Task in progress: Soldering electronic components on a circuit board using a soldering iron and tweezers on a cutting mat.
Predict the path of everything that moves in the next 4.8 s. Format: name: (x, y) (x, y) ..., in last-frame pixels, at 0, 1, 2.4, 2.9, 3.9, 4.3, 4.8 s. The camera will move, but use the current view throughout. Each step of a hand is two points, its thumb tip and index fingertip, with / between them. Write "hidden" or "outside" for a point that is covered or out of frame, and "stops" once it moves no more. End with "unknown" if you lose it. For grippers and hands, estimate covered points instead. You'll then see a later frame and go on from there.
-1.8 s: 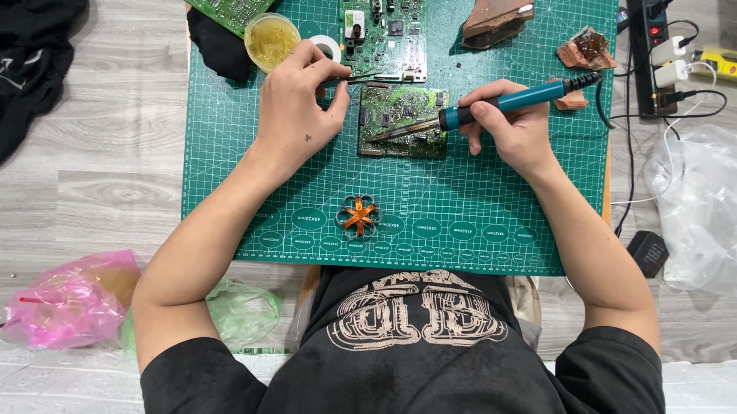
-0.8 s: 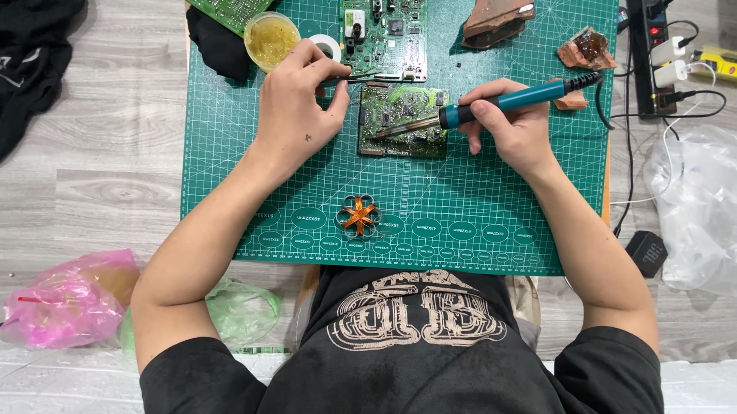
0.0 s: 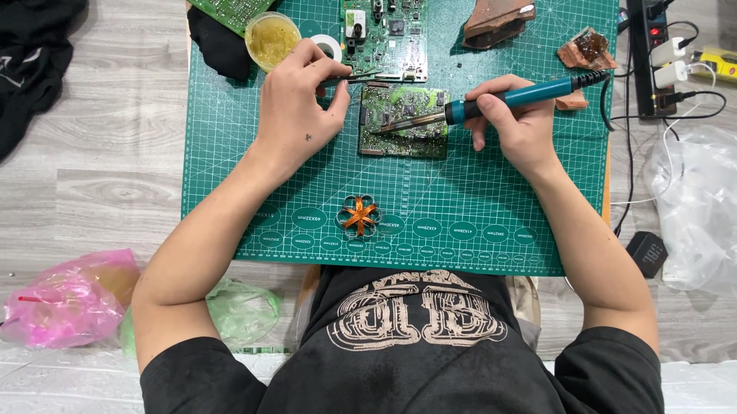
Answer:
teal soldering iron: (488, 105) (489, 105) (649, 59) stops
right hand: (479, 98)/(473, 96) (479, 98)/(472, 96) (674, 44)/(655, 47) (665, 45)/(645, 48) stops

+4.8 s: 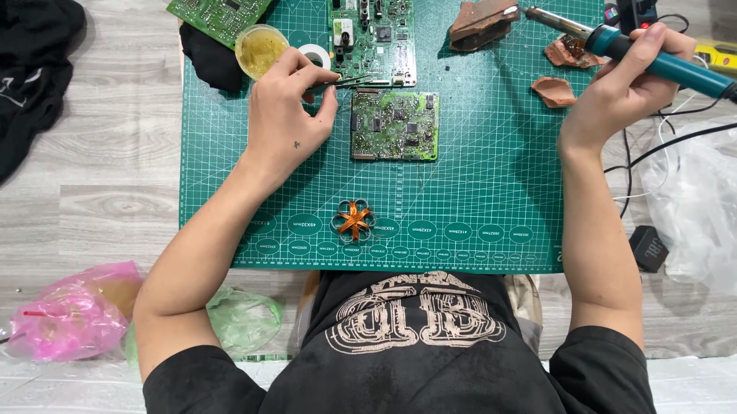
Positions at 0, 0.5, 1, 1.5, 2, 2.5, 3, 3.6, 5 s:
right hand: (658, 40)/(638, 39) (652, 32)/(636, 34) (662, 27)/(642, 32) (664, 25)/(646, 29) stops

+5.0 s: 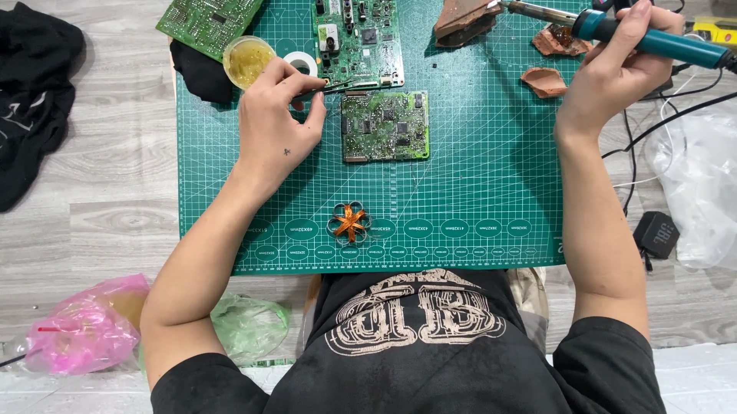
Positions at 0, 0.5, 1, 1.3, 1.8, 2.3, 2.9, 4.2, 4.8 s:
teal soldering iron: (622, 34) (620, 35) (617, 36) (617, 39) (618, 40) (624, 36) (493, 88) (465, 107) (467, 104)
metal tweezers: (324, 87) (324, 89) (323, 90) (324, 91) (324, 92) (321, 90) (306, 77) (322, 86) (322, 86)
left hand: (318, 95)/(322, 87) (318, 96)/(322, 87) (319, 97)/(322, 89) (319, 98)/(322, 91) (319, 99)/(322, 91) (315, 97)/(317, 87) (301, 84)/(306, 69) (312, 91)/(317, 82) (313, 91)/(317, 84)
right hand: (641, 14)/(626, 17) (640, 15)/(625, 18) (636, 16)/(620, 20) (635, 19)/(619, 23) (635, 19)/(620, 23) (651, 22)/(620, 27) (493, 68)/(486, 80) (457, 95)/(455, 100) (460, 92)/(458, 98)

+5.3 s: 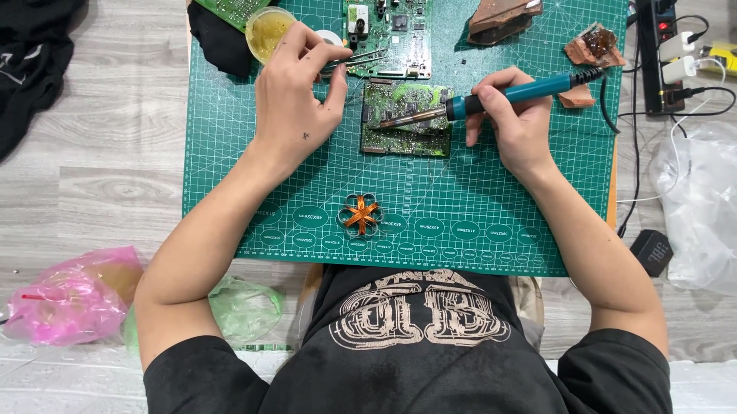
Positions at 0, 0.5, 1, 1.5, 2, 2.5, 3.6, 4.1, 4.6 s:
teal soldering iron: (489, 99) (490, 100) (490, 109) (574, 75) (497, 98) stops
right hand: (480, 90)/(479, 93) (482, 94)/(479, 92) (480, 106)/(477, 99) (588, 54)/(571, 67) (493, 86)/(486, 89) (484, 89)/(477, 90) stops

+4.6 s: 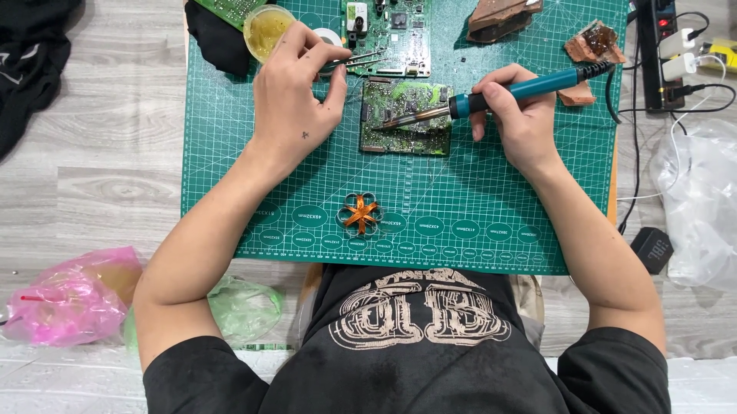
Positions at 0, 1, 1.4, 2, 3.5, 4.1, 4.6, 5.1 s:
teal soldering iron: (492, 97) (661, 55) (662, 57) (657, 52) (493, 100) (490, 101) (499, 96) (594, 74)
right hand: (486, 87)/(480, 90) (694, 44)/(667, 46) (682, 32)/(664, 41) (675, 27)/(661, 36) (488, 88)/(482, 92) (480, 90)/(476, 93) (495, 81)/(488, 87) (619, 53)/(595, 63)

